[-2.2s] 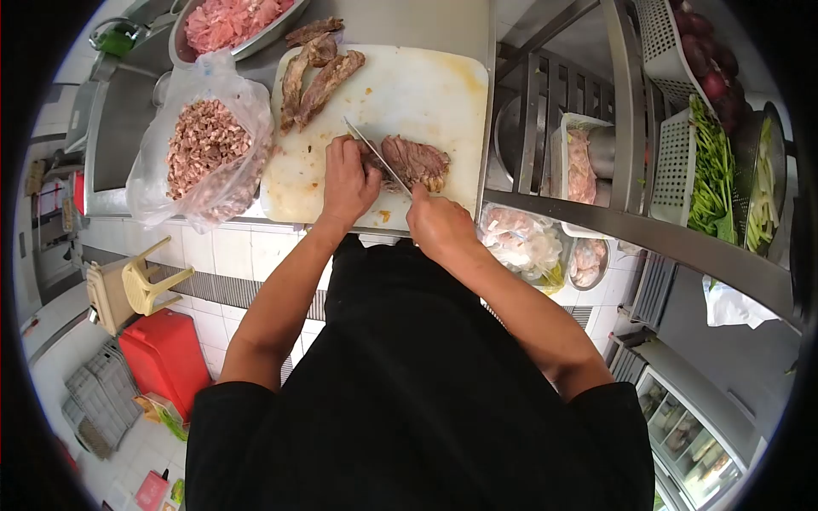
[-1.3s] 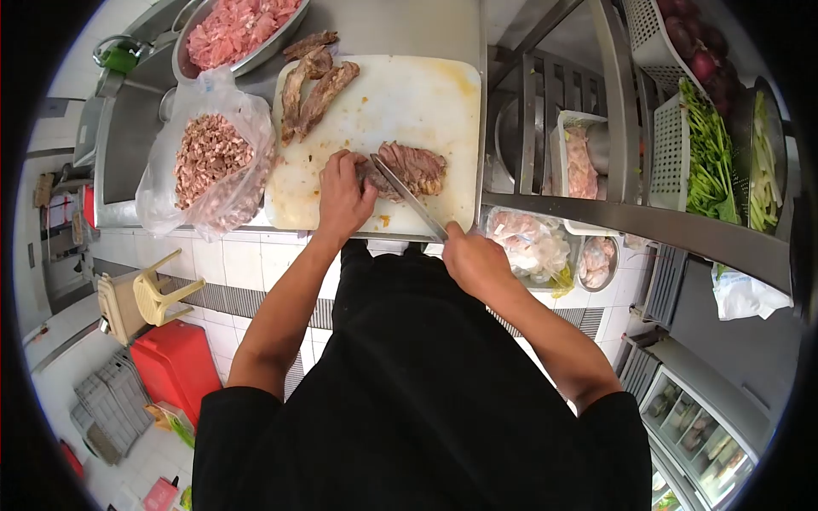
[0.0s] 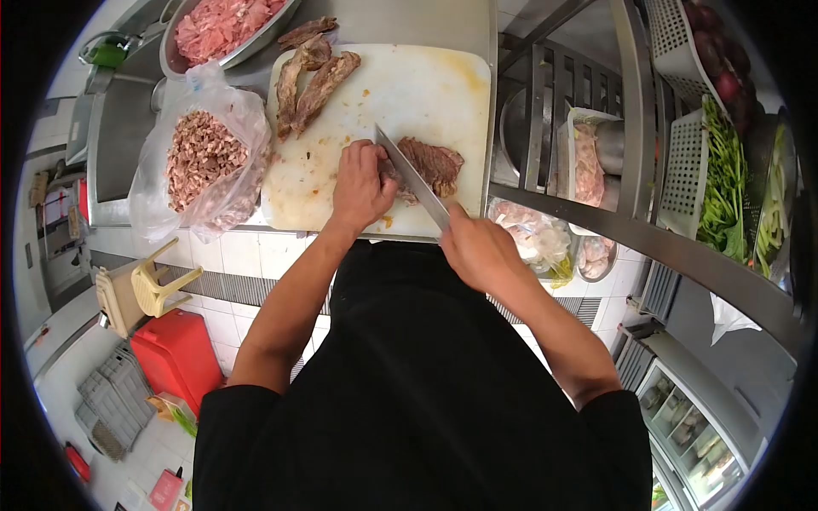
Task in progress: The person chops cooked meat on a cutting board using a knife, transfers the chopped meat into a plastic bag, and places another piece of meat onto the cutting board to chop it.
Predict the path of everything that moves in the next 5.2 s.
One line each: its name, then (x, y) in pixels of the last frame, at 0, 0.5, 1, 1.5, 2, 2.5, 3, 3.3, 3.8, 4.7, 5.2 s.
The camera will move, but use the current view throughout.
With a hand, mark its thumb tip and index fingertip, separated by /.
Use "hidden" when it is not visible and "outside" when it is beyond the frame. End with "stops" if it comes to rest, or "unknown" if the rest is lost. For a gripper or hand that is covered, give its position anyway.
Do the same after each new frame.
steel cleaver knife: (414, 180) (417, 191) (417, 186) (404, 169) (395, 166) (436, 204) (379, 149) (410, 187) (423, 195) (412, 191) (406, 189)
right hand: (450, 225)/(456, 219) (447, 236)/(454, 229) (453, 232)/(460, 226) (439, 216)/(448, 211) (429, 210)/(433, 203) (473, 253)/(480, 243) (419, 195)/(427, 189) (452, 241)/(456, 235) (465, 241)/(473, 239) (452, 239)/(456, 229) (446, 228)/(452, 222)

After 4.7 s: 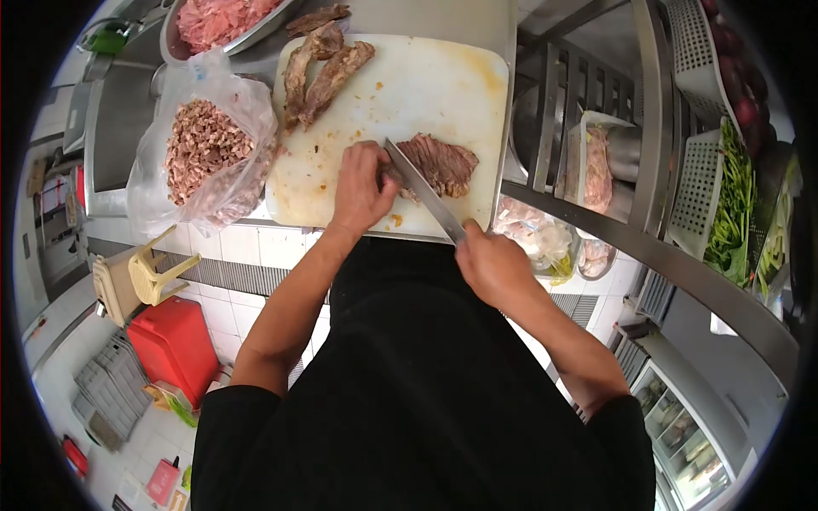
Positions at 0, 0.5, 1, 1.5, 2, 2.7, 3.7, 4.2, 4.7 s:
steel cleaver knife: (426, 192) (419, 188) (428, 192) (423, 191) (409, 184) (402, 170) (424, 186) (422, 187) (389, 157)
right hand: (465, 243)/(468, 232) (458, 230)/(464, 225) (469, 238)/(479, 236) (458, 238)/(463, 231) (445, 226)/(452, 222) (445, 214)/(453, 212) (464, 237)/(475, 236) (466, 237)/(478, 237) (431, 200)/(439, 197)

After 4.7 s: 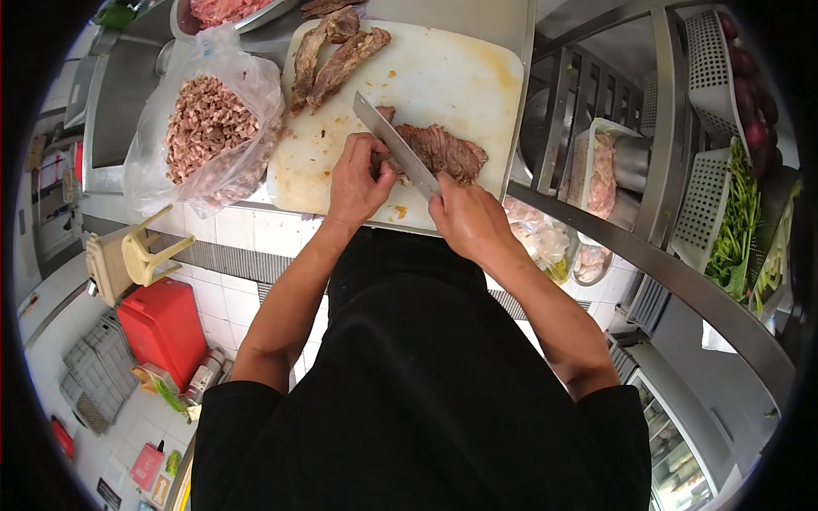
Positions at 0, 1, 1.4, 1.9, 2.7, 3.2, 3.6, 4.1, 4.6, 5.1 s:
steel cleaver knife: (399, 147) (400, 166) (426, 185) (394, 153) (502, 162) (507, 173) (527, 175) (524, 173) (517, 174) (490, 178)
chunk of cooked brown meat: (436, 153) (435, 156) (435, 156) (434, 153) (429, 155) (433, 159) (441, 158) (434, 164) (418, 168) (424, 166)
left hand: (385, 162)/(381, 146) (378, 162)/(374, 149) (380, 159)/(377, 145) (381, 156)/(376, 145) (376, 110)/(385, 91) (383, 118)/(390, 114) (433, 159)/(427, 114) (479, 185)/(487, 160) (463, 187)/(470, 131) (420, 172)/(417, 122)
right hand: (439, 194)/(446, 192) (443, 211)/(447, 205) (466, 237)/(476, 235) (436, 199)/(440, 195) (510, 221)/(513, 213) (512, 232)/(517, 221) (526, 231)/(525, 228) (525, 230)/(527, 228) (522, 228)/(521, 224) (501, 233)/(508, 219)

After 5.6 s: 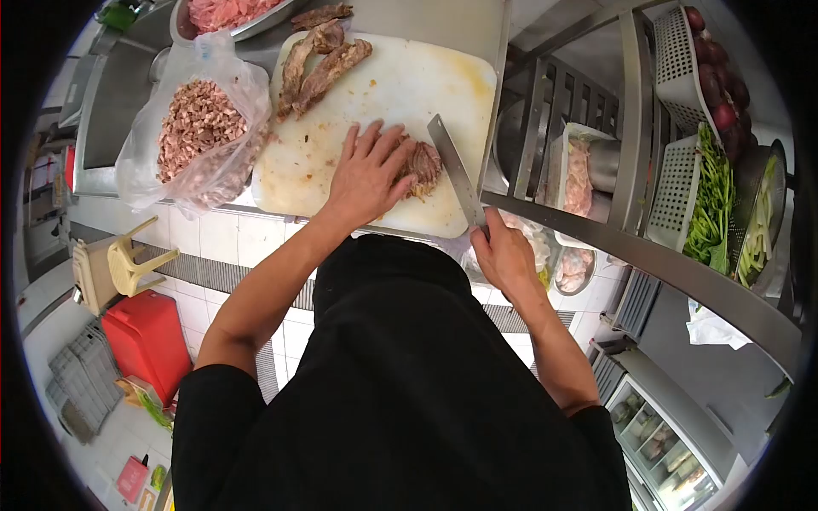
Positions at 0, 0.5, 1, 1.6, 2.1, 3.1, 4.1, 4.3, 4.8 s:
steel cleaver knife: (456, 172) (459, 176) (438, 155) (448, 175) (439, 161) (403, 113) (411, 152) (390, 112) (390, 134)
left hand: (408, 172)/(411, 136) (420, 165)/(425, 146) (423, 163)/(425, 144) (418, 163)/(420, 144) (411, 165)/(414, 144) (409, 164)/(412, 147) (400, 163)/(402, 146) (395, 164)/(396, 148) (390, 161)/(389, 145)
right hand: (476, 226)/(485, 218) (488, 228)/(497, 225) (464, 207)/(474, 203) (474, 223)/(483, 217) (469, 211)/(478, 207) (429, 163)/(439, 158) (439, 206)/(447, 199) (421, 158)/(428, 154) (423, 184)/(431, 181)

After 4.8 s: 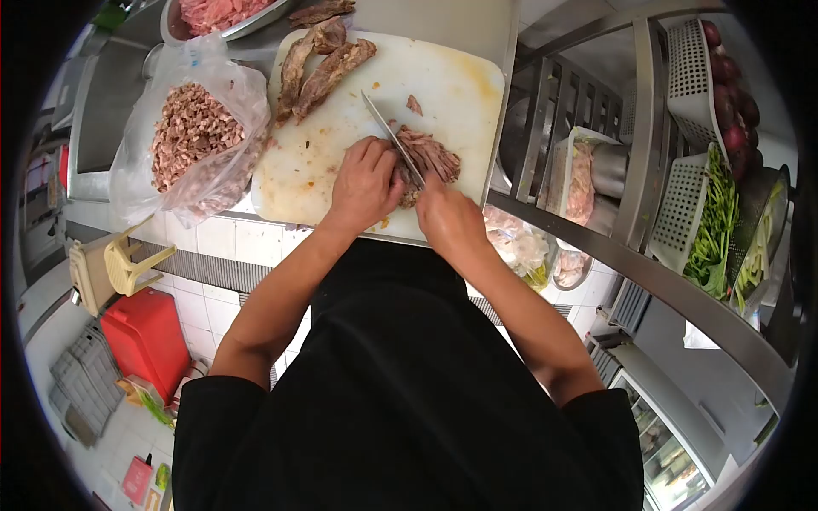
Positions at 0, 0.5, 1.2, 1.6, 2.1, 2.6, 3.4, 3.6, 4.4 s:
steel cleaver knife: (395, 141) (398, 151) (387, 148) (409, 179) (387, 145) (363, 135) (392, 169) (381, 172) (345, 134)
chunk of cooked brown meat: (412, 162) (412, 162) (411, 161) (411, 163) (409, 164) (407, 155) (404, 164) (404, 160) (400, 150)
left hand: (395, 169)/(394, 153) (395, 170)/(393, 153) (388, 170)/(383, 153) (378, 170)/(373, 154) (372, 172)/(365, 154) (371, 177)/(366, 157) (358, 181)/(354, 158) stops
right hand: (429, 194)/(437, 189) (427, 202)/(437, 197) (423, 198)/(431, 192) (452, 233)/(459, 226) (426, 195)/(436, 187) (399, 178)/(410, 172) (433, 218)/(441, 210) (425, 217)/(431, 213) (385, 172)/(396, 168)

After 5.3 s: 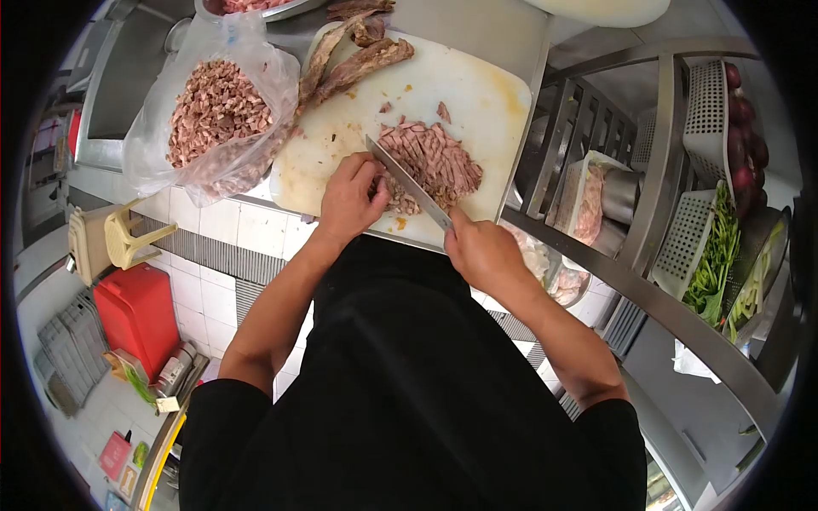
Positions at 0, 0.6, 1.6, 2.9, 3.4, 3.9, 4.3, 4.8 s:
steel cleaver knife: (409, 184) (412, 194) (395, 162) (370, 155) (357, 153) (498, 158) (468, 138) (510, 138)
chunk of cooked brown meat: (427, 166) (427, 164) (425, 162) (418, 156) (415, 156) (421, 165) (409, 169) (418, 174)
left hand: (380, 179)/(379, 165) (379, 183)/(377, 169) (362, 194)/(360, 179) (368, 193)/(369, 180) (371, 196)/(371, 185) (384, 218)/(403, 155) (390, 212)/(427, 152) (418, 208)/(440, 152)
right hand: (453, 231)/(460, 226) (448, 238)/(456, 230) (430, 209)/(440, 205) (411, 199)/(419, 196) (398, 197)/(407, 195) (499, 215)/(510, 212) (482, 198)/(491, 189) (509, 192)/(518, 190)

